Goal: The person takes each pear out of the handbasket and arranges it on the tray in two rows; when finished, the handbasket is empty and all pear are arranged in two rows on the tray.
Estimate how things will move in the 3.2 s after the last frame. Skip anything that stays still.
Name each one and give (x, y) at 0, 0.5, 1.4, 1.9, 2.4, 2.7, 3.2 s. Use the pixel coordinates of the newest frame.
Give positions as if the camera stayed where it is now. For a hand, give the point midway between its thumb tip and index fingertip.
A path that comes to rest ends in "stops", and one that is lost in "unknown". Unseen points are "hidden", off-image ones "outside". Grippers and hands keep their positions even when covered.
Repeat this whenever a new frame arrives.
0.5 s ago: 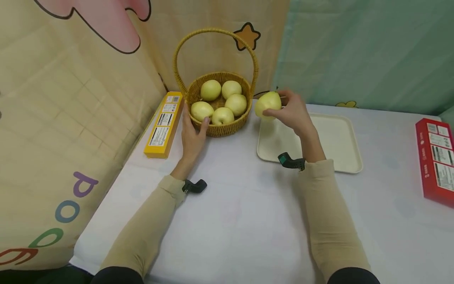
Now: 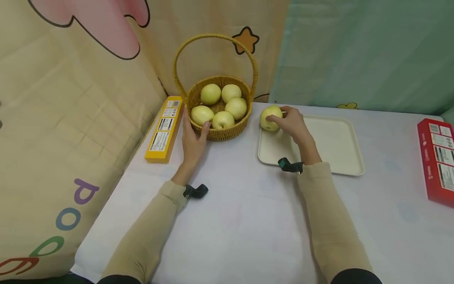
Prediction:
right hand: (273, 113) (275, 111) (272, 96) (242, 108) (222, 111) (217, 112) (211, 119)

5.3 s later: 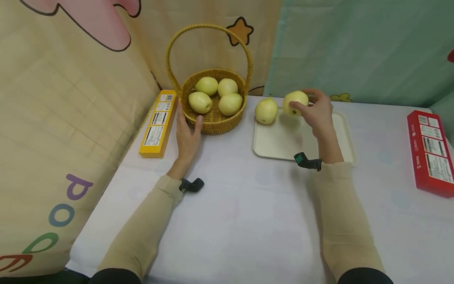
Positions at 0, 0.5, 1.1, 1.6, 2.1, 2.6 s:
yellow-green pear: (295, 103) (297, 111) stops
right hand: (295, 95) (300, 102) (302, 99) (295, 83) (250, 97) (214, 81)

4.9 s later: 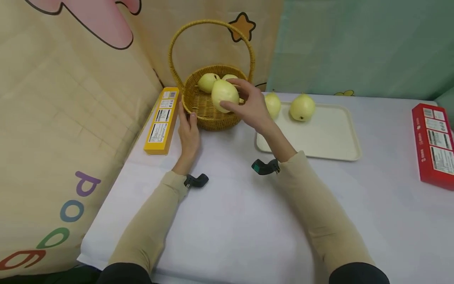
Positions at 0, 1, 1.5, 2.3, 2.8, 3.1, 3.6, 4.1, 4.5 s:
yellow-green pear: (225, 95) (315, 91) (338, 107) (342, 112) stops
right hand: (222, 91) (315, 87) (340, 100) (347, 101) (344, 87) (310, 88) (257, 95) (236, 90) (231, 89)

